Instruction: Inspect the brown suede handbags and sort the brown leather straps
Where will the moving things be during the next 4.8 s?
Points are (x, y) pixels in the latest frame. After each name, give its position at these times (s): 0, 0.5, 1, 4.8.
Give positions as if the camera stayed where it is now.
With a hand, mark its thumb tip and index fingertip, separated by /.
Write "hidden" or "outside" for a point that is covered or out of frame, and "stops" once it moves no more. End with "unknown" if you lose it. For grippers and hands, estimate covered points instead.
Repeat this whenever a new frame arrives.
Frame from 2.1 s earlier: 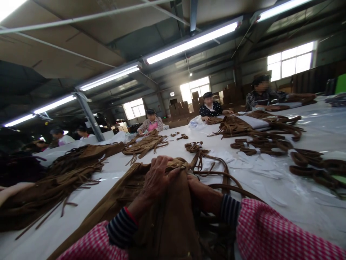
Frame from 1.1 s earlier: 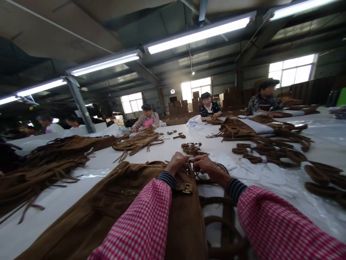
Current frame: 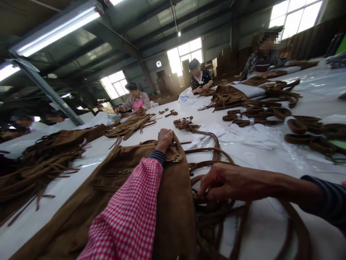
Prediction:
brown suede handbag: (130, 202) (132, 241) (117, 212) (112, 199)
left hand: (173, 132)/(173, 139) (178, 155)/(176, 147) outside/(195, 246) unknown
right hand: (210, 198)/(202, 203) (212, 212)/(210, 217) (198, 240)/(198, 236) (149, 134)/(150, 129)

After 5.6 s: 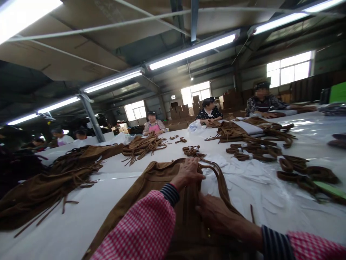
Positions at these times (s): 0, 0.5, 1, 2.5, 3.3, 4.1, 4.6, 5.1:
brown suede handbag: (162, 213) (168, 214) (165, 214) (145, 219) (152, 221) (162, 211) (159, 201) (151, 208)
left hand: (204, 178)/(201, 162) (172, 148)/(171, 151) (157, 180)/(153, 185) (167, 163)/(168, 165) (156, 162)/(158, 162) (192, 169)/(189, 174) (195, 160)/(190, 166) (190, 157)/(189, 159)
right hand: (199, 207)/(196, 204) (196, 203)/(198, 203) (199, 184)/(200, 179) (182, 218)/(178, 208) (177, 159)/(182, 160) (198, 169)/(196, 174) (194, 174)/(193, 168) (192, 169)/(191, 167)

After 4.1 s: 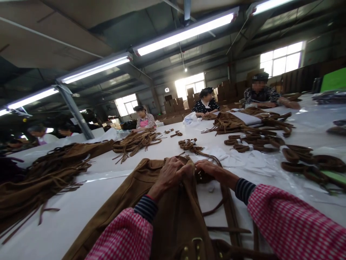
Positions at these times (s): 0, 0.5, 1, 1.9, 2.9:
brown suede handbag: (157, 217) (153, 204) (144, 213) (154, 223) outside
left hand: (190, 166)/(186, 171) (192, 155)/(187, 162) (187, 152)/(186, 155) outside unknown
right hand: (197, 165)/(194, 170) (192, 171)/(190, 163) (190, 165)/(188, 163) (203, 210)/(206, 208) outside

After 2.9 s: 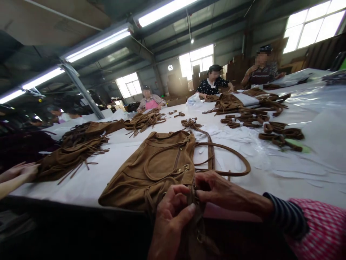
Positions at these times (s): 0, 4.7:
left hand: (198, 204)/(189, 195) (183, 202)/(189, 202)
right hand: (198, 196)/(204, 195) (201, 177)/(200, 181)

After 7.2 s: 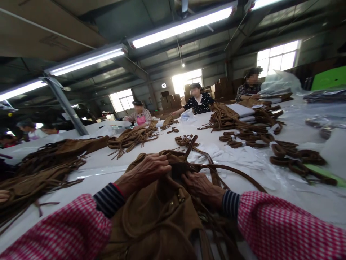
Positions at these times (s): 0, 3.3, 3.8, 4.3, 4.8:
brown suede handbag: (154, 213) (120, 181) hidden (170, 213) (182, 212)
right hand: (193, 190)/(183, 180) (158, 122)/(153, 123) unknown

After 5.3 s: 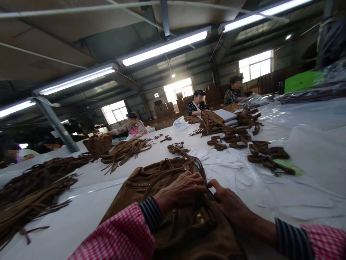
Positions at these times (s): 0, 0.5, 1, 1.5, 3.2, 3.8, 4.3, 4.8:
brown suede handbag: (170, 213) (166, 215) (153, 214) (150, 219) hidden hidden (146, 213) (147, 208)
small green tag: hidden hidden hidden hidden hidden (279, 160) (205, 171) hidden
left hand: (198, 196)/(201, 196) (191, 188)/(180, 196) (176, 203)/(175, 200) (181, 201)/(178, 198) unknown
right hand: (210, 202)/(207, 191) (184, 200)/(185, 201) (188, 191)/(185, 187) (186, 180)/(186, 181) (265, 157)/(262, 161) (281, 155)/(282, 160) (207, 170)/(211, 174) (181, 185)/(183, 186)

